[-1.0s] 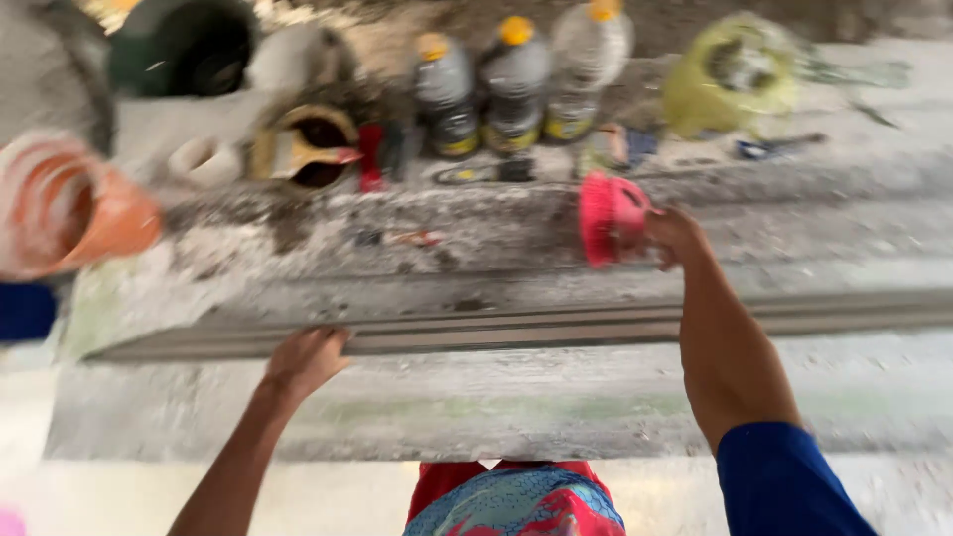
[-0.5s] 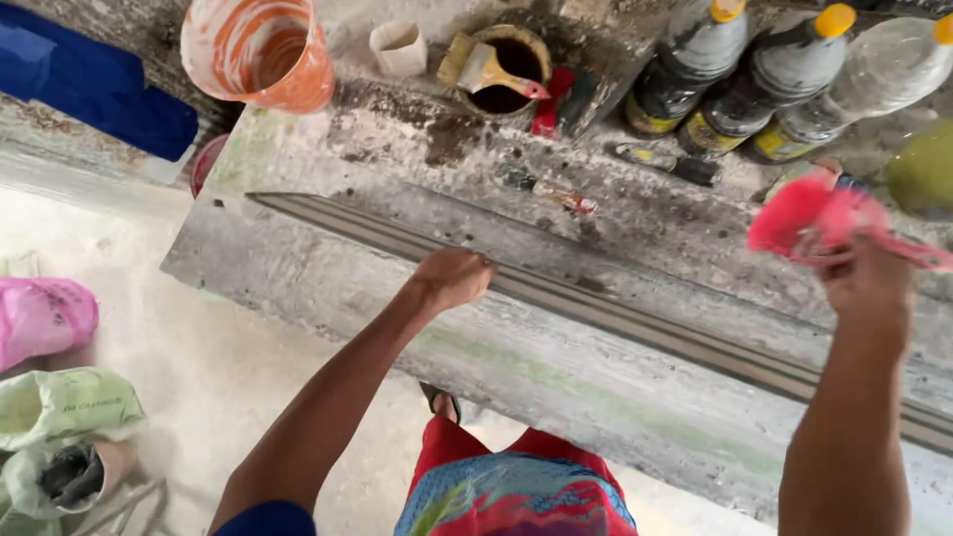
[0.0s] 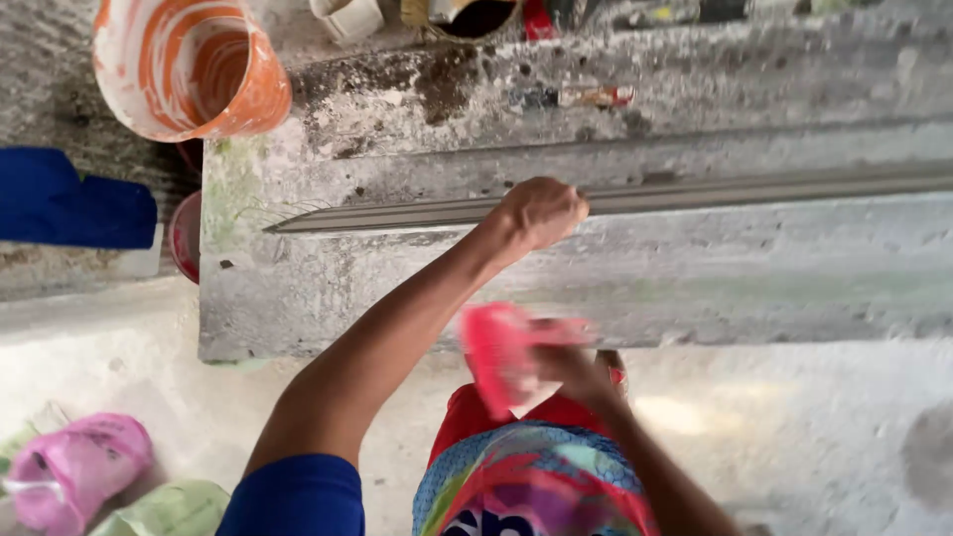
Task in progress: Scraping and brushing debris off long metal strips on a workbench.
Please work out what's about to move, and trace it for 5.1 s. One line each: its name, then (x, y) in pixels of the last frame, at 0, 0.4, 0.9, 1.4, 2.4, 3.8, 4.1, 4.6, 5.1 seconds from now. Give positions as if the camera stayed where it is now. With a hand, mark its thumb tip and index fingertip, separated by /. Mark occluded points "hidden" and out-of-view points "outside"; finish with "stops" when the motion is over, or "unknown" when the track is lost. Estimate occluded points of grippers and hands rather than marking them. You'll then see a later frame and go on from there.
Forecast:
pink hand brush: (503, 354) (351, 319) (446, 321) (904, 323) (945, 289) outside (900, 352) outside outside
long grey metal strip: (640, 198) (649, 220) (729, 208) (757, 241) (798, 238) outside outside (952, 286) outside
left hand: (562, 212)/(560, 217) (572, 227)/(567, 236) (569, 228)/(558, 223) (559, 243)/(559, 227) (503, 246)/(504, 222) (864, 263)/(839, 238) (895, 254)/(888, 234) (820, 266)/(809, 238) outside
right hand: (563, 363)/(553, 337) (505, 341)/(508, 344) (484, 345)/(484, 343) (932, 334)/(930, 331) outside outside outside/(944, 384) outside outside

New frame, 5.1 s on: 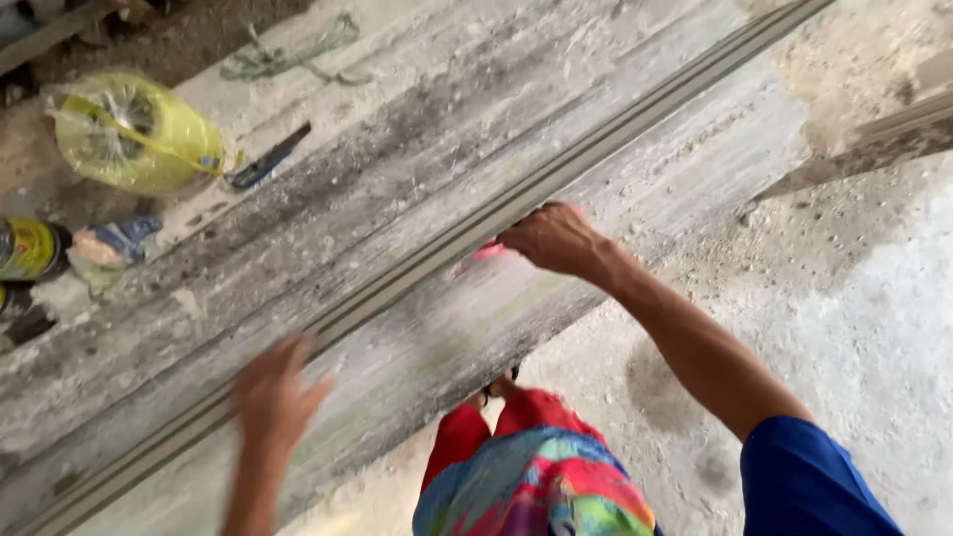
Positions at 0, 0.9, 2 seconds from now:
pink hand brush: (491, 249) (701, 171) (739, 113)
long grey metal strip: (380, 290) (454, 270) (441, 238)
left hand: (316, 382)/(292, 343) (376, 345)/(357, 324) (348, 356)/(322, 347)
right hand: (513, 241)/(511, 243) (709, 172)/(709, 166) (763, 98)/(762, 90)

